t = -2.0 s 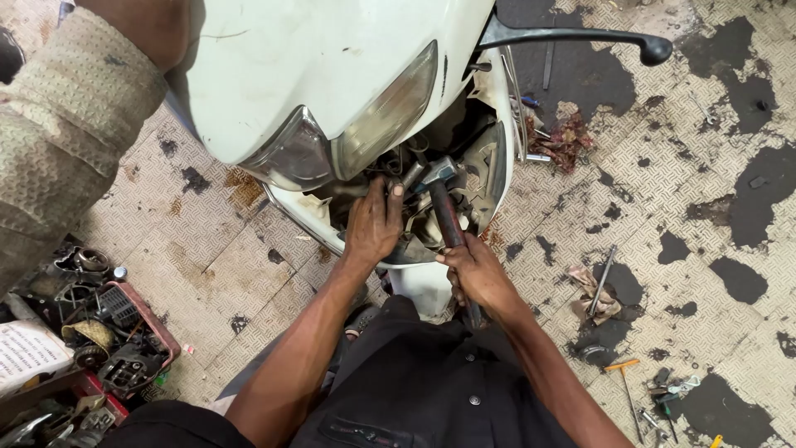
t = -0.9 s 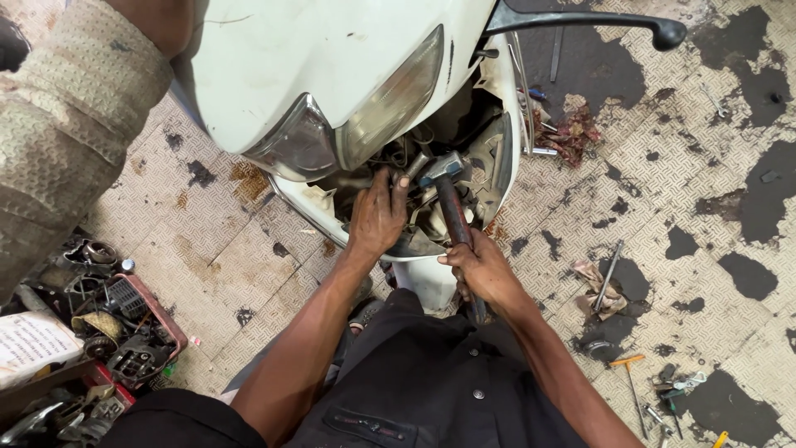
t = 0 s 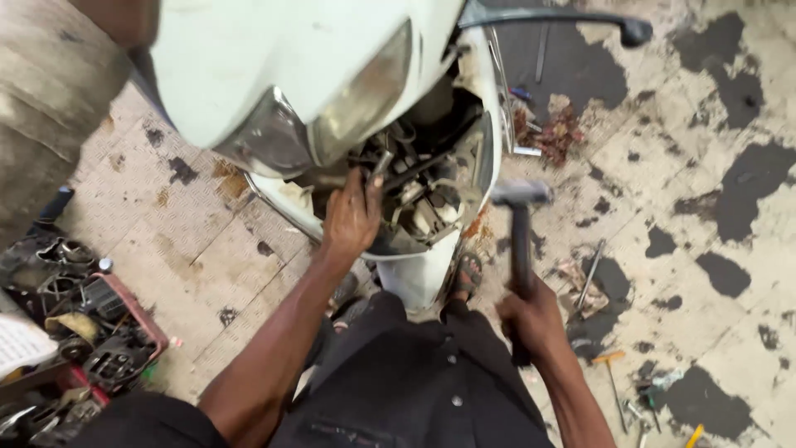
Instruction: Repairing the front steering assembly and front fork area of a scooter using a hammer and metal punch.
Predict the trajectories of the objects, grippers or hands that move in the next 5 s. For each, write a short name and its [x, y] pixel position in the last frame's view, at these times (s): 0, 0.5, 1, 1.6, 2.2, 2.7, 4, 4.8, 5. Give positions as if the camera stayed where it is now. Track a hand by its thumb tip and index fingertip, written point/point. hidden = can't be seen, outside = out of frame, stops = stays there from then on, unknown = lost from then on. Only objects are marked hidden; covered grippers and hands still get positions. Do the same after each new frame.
hammer with dark red handle: [521, 253] [555, 326] [541, 307] [540, 305] [527, 295] [509, 279] [508, 282] [503, 263] [500, 259]
metal punch: [378, 172] [392, 155] [399, 167] [391, 165] [391, 180] [388, 165] [403, 177] [377, 167] [374, 164]
left hand: [367, 194]/[371, 175] [386, 161]/[382, 174] [396, 175]/[380, 177] [387, 181]/[368, 173] [382, 201]/[377, 189] [381, 175]/[379, 173] [398, 185]/[391, 185] [377, 173]/[387, 188] [373, 171]/[389, 189]
right hand: [501, 306]/[507, 285] [534, 362]/[540, 349] [525, 341]/[529, 331] [523, 338]/[527, 328] [517, 325]/[515, 319] [501, 313]/[499, 305] [497, 313]/[499, 309] [497, 298]/[495, 293] [496, 289]/[492, 284]

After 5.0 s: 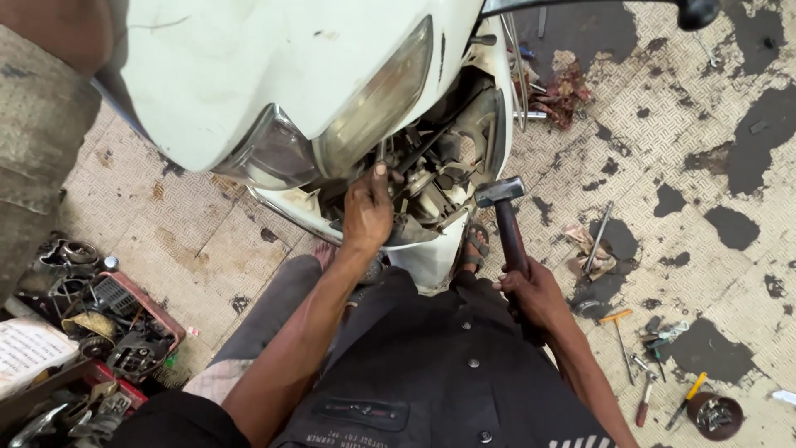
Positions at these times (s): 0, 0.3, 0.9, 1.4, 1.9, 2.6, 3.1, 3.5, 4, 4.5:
hammer with dark red handle: [512, 245] [510, 241] [477, 198] [484, 226] [574, 291] [532, 278] [528, 280] [514, 252] [464, 214] [474, 226]
metal punch: [379, 157] [376, 159] [377, 158] [358, 165] [392, 162] [386, 163] [386, 163] [391, 164] [357, 159] [356, 163]
left hand: [379, 165]/[396, 181] [375, 165]/[396, 182] [377, 165]/[370, 153] [358, 166]/[347, 142] [390, 174]/[388, 162] [385, 178]/[397, 178] [387, 175]/[402, 185] [391, 176]/[401, 187] [356, 164]/[358, 159] [354, 171]/[382, 179]
right hand: [510, 276]/[505, 271] [505, 275]/[502, 265] [467, 242]/[467, 221] [474, 265]/[483, 238] [558, 323]/[559, 316] [522, 308]/[522, 307] [522, 306]/[519, 307] [507, 287]/[505, 279] [457, 262]/[459, 241] [464, 264]/[464, 247]

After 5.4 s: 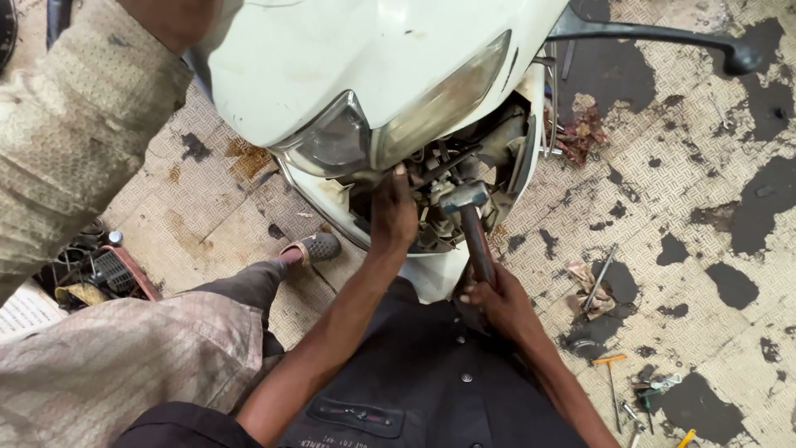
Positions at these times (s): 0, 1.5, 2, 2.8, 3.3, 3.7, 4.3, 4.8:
hammer with dark red handle: [478, 248] [496, 272] [502, 274] [496, 277] [497, 263] [495, 228] [725, 233] [563, 304]
metal punch: [399, 168] [412, 164] [398, 169] [403, 172] [399, 169] [399, 168] [400, 164] [410, 152]
left hand: [397, 165]/[418, 187] [410, 180]/[432, 199] [395, 172]/[417, 197] [403, 174]/[424, 201] [394, 164]/[416, 192] [396, 162]/[417, 189] [396, 158]/[417, 186] [410, 154]/[432, 182]
right hand: [475, 287]/[472, 270] [494, 305]/[489, 293] [498, 308]/[494, 299] [493, 304]/[489, 295] [494, 294]/[489, 284] [476, 260]/[482, 245] [520, 247]/[525, 236] [545, 335]/[545, 327]

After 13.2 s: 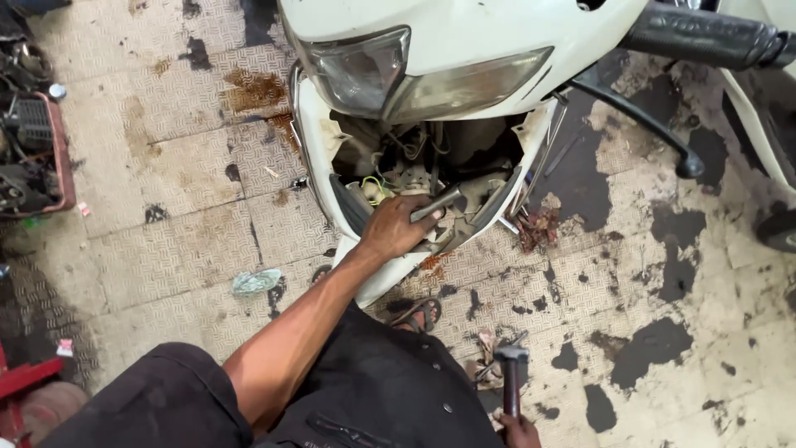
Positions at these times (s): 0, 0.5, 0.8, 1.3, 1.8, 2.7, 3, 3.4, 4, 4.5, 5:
hammer with dark red handle: hidden [528, 371] [582, 299] [517, 347] [487, 393] [475, 381] [431, 381] [357, 381] [340, 388] [329, 393] [326, 385]
metal punch: [435, 207] [452, 233] [448, 227] [421, 223] [454, 252] [433, 186] [437, 193] [444, 213] [428, 226] [427, 204] [425, 206]
left hand: [436, 220]/[431, 214] [455, 246]/[447, 235] [449, 236]/[438, 221] [416, 239]/[418, 218] [454, 258]/[458, 241] [435, 198]/[429, 180] [431, 202]/[437, 184] [433, 212]/[437, 207] [415, 191]/[430, 201] [421, 176]/[433, 189] [420, 202]/[412, 196]

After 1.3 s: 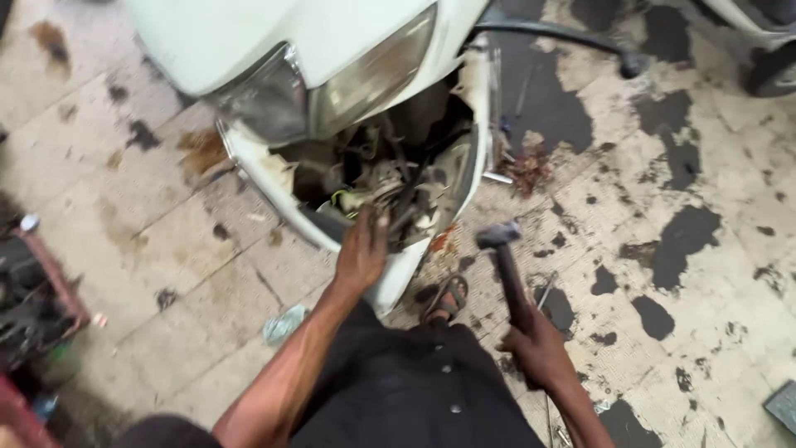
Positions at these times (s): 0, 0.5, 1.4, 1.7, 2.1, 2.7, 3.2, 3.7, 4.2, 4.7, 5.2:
hammer with dark red handle: [514, 292] [511, 343] [493, 337] [450, 353] [382, 378] [368, 391] [359, 399] [353, 393] [350, 384] [340, 371] [336, 374]
metal punch: [379, 212] [412, 229] [364, 174] [376, 179] [390, 195] [384, 212] [373, 192] [375, 194] [380, 201] [387, 183] [381, 167]
left hand: [380, 228]/[375, 208] [413, 235]/[413, 217] [369, 186]/[361, 170] [372, 190]/[374, 170] [379, 199]/[382, 192] [357, 184]/[377, 188] [356, 168]/[375, 175] [368, 192]/[359, 189] [376, 219]/[354, 206] [391, 202]/[370, 200] [384, 195]/[367, 187]
right hand: [507, 335]/[512, 319] [507, 385]/[509, 371] [491, 362]/[492, 357] [430, 382]/[435, 386] [356, 401]/[360, 400] [341, 402]/[341, 408] [332, 405]/[329, 410] [327, 400]/[324, 406] [324, 392]/[325, 395] [314, 378]/[311, 384] [313, 380]/[311, 385]

